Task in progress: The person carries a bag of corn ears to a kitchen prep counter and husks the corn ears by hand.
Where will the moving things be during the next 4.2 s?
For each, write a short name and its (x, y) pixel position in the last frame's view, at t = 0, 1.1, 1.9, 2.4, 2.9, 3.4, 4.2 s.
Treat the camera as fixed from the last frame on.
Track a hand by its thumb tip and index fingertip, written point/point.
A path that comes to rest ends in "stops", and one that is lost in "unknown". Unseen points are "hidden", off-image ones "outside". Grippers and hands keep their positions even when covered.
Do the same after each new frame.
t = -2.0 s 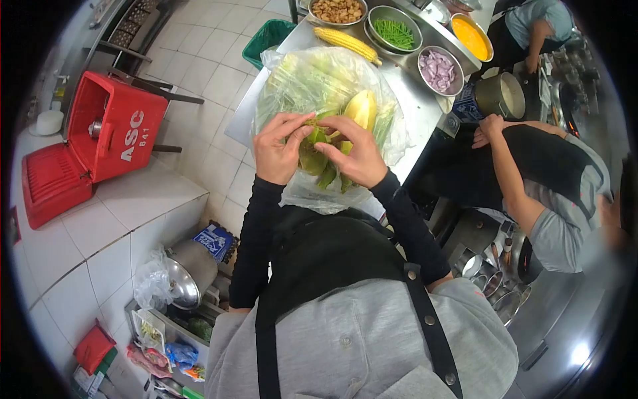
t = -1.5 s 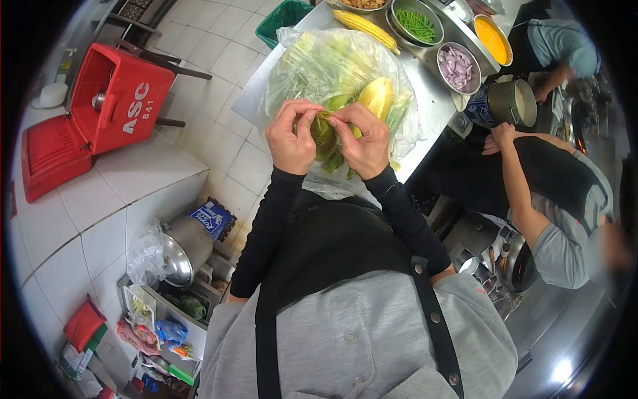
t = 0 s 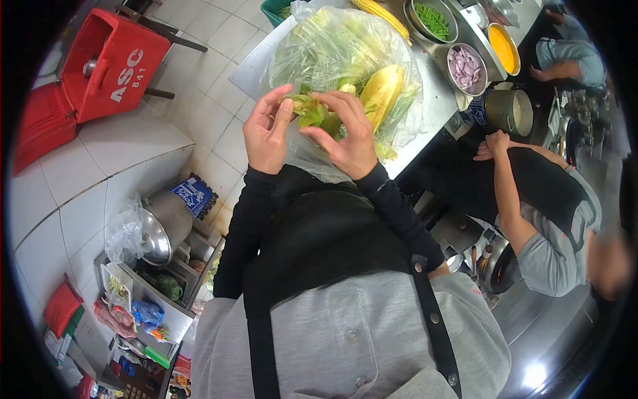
ear of corn: (313, 113) (304, 115) (322, 133) (326, 117) (311, 116) (311, 120) (324, 125)
left hand: (289, 103)/(291, 92) (283, 99)/(288, 101) (329, 141)/(331, 110) (328, 131)/(319, 101) (322, 129)/(312, 98) (303, 109)/(310, 101) (298, 100)/(301, 98)
right hand: (311, 126)/(321, 99) (314, 130)/(317, 111) (332, 128)/(333, 118) (203, 363)/(213, 351) (322, 125)/(330, 104) (316, 117)/(325, 106) (347, 121)/(350, 119)

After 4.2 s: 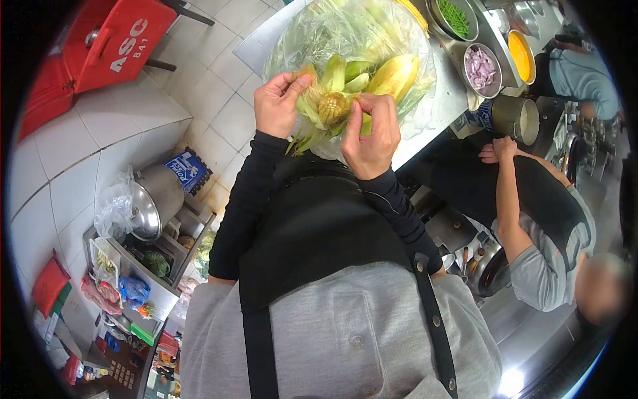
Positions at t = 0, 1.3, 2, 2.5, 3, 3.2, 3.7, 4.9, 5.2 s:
ear of corn: (332, 108) (308, 74) (305, 77) (321, 90) (319, 77) (331, 83) (345, 91) (375, 88) (342, 87)
left hand: (307, 79)/(309, 76) (310, 78)/(297, 66) (318, 77)/(292, 62) (347, 102)/(326, 76) (321, 45)/(307, 42) (317, 30)/(298, 32) (325, 35)/(315, 36) (410, 74)/(399, 63) (365, 91)/(353, 70)
right hand: (358, 106)/(362, 104) (225, 306)/(200, 294) (323, 94)/(353, 84) (328, 120)/(328, 130) (332, 125)/(336, 127) (350, 141)/(353, 142) (391, 168)/(395, 173) (389, 84)/(394, 77) (390, 67)/(394, 72)

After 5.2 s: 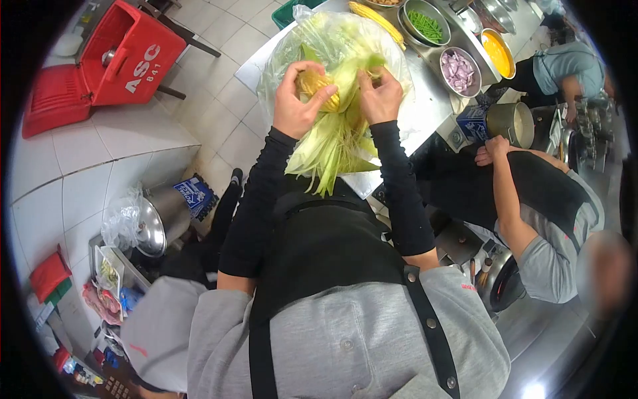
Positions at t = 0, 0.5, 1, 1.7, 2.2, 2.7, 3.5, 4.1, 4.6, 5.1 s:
ear of corn: (319, 90) (303, 84) (316, 37) (319, 37) (338, 49) (335, 63) (355, 56) (259, 56) (253, 72) (258, 55)
bunch of green corn husks: hidden hidden hidden hidden hidden hidden (316, 91) (342, 96) (325, 139) (328, 126)
left hand: (336, 88)/(324, 71) (333, 73)/(317, 71) (339, 23)/(324, 27) (332, 40)/(324, 14) (334, 25)/(341, 24) (303, 22)/(298, 25) (269, 54)/(256, 34) (298, 62)/(293, 52) (288, 57)/(281, 55) (278, 42)/(281, 42)
right hand: (361, 71)/(366, 75) (349, 33)/(340, 50) outside (374, 12)/(379, 8) (349, 42)/(366, 30) (319, 58)/(326, 61) (324, 47)/(340, 40) (308, 104)/(312, 58) (311, 84)/(322, 84) (296, 98)/(303, 69)

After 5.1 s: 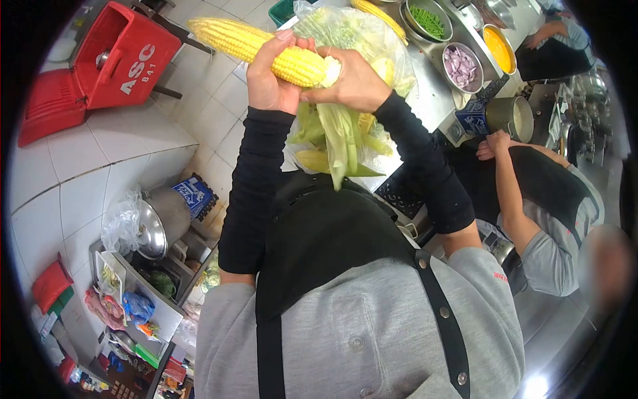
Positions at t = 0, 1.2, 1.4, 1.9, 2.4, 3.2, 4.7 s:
ear of corn: (263, 52) (287, 113) (291, 105) (262, 92) (253, 130) (397, 121) (389, 19)
bunch of green corn husks: (337, 125) (382, 127) (385, 162) (329, 13) outside hidden hidden
left hand: (285, 38)/(288, 38) (320, 109)/(315, 96) (324, 112)/(325, 97) (282, 86)/(269, 78) (279, 122)/(264, 116) (407, 104)/(412, 97) (302, 79)/(281, 46)
right hand: (304, 96)/(310, 66) (336, 103)/(336, 92) (359, 127)/(353, 119) outside outside (393, 143)/(405, 114) (396, 75)/(405, 64)

